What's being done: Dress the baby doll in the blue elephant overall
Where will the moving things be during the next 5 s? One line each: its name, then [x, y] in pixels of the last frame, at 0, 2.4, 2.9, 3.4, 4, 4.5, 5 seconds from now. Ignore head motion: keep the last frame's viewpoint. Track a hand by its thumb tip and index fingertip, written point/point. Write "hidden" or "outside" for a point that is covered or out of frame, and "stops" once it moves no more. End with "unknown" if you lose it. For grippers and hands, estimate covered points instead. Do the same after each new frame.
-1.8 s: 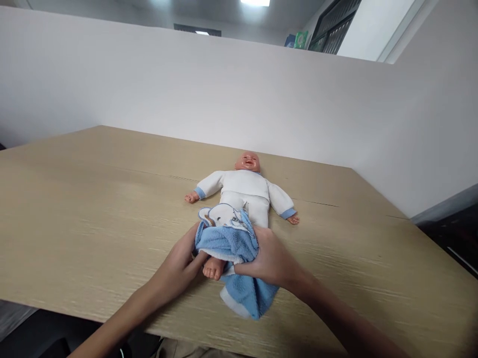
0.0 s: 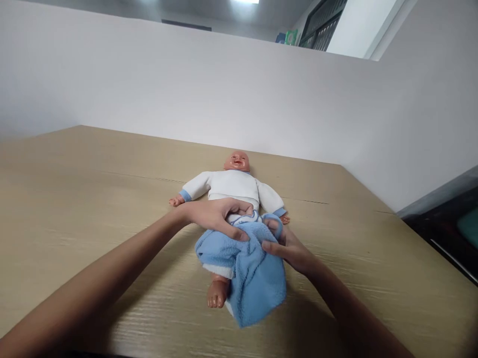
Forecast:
blue elephant overall: [245, 261] [251, 247] [258, 267] [259, 282] [252, 266] [243, 249] [237, 248]
left hand: [249, 243]/[242, 225] [243, 268]/[274, 247] [253, 260]/[260, 242] [246, 281]/[256, 248] [245, 274]/[255, 240] [241, 257]/[239, 245] [219, 248]/[218, 233]
right hand: [263, 244]/[260, 234] [266, 261]/[255, 242] [262, 278]/[266, 264] [273, 297]/[274, 286] [267, 277]/[272, 256] [264, 259]/[261, 239] [262, 225]/[265, 230]

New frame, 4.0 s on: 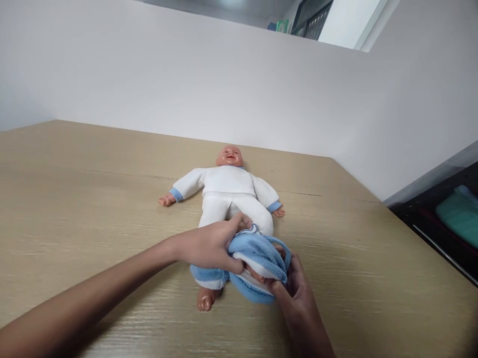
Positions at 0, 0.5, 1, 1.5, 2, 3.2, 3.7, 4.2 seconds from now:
blue elephant overall: [248, 261] [239, 245] [232, 244] [226, 236] [219, 225] [220, 231] stops
baby doll: [229, 193] [228, 193] [228, 192] [228, 192] [225, 194] [225, 200] stops
left hand: [242, 269]/[250, 235] [237, 253]/[234, 241] [214, 245]/[212, 230] [199, 230]/[203, 227] [200, 192]/[197, 198] [193, 214]/[204, 202] [200, 198]/[206, 201] [195, 201]/[198, 199]
right hand: [263, 270]/[268, 249] [260, 253]/[256, 233] [257, 219]/[260, 224] [252, 209]/[250, 214] [252, 203]/[251, 205] [252, 223]/[244, 212] unknown

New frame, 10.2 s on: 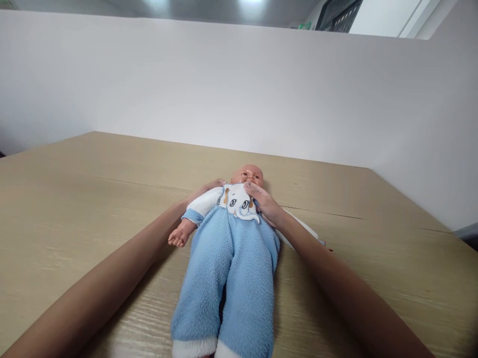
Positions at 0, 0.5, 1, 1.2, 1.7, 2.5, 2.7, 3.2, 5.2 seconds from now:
right hand: [242, 186]/[243, 190] [248, 185]/[252, 188] [249, 184]/[252, 188] [249, 184]/[253, 189] [244, 183]/[247, 187] [305, 251]/[306, 226] [316, 254]/[313, 236] [306, 218]/[311, 206] [274, 201]/[273, 207]

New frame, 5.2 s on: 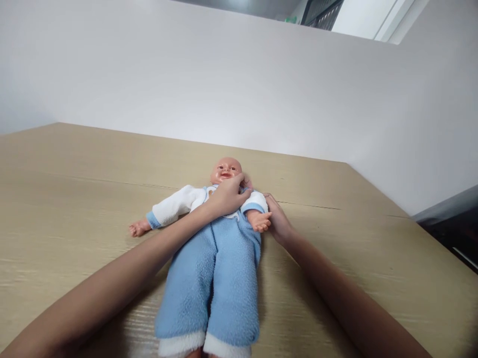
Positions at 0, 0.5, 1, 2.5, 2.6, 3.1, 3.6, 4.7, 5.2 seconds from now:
left hand: [250, 189]/[250, 187] [246, 188]/[247, 186] [247, 190]/[248, 192] [190, 208]/[187, 219] [189, 211]/[188, 220] [184, 222]/[186, 224] [186, 211]/[186, 215] [264, 222]/[266, 196] [259, 204]/[255, 198]

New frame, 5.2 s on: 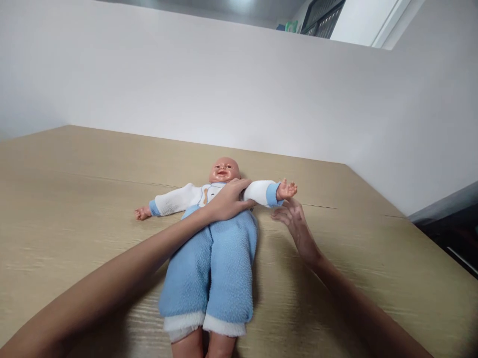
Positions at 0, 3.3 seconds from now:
left hand: [256, 201]/[253, 195] [222, 161]/[228, 164]
right hand: [289, 209]/[279, 195] [258, 230]/[261, 226]

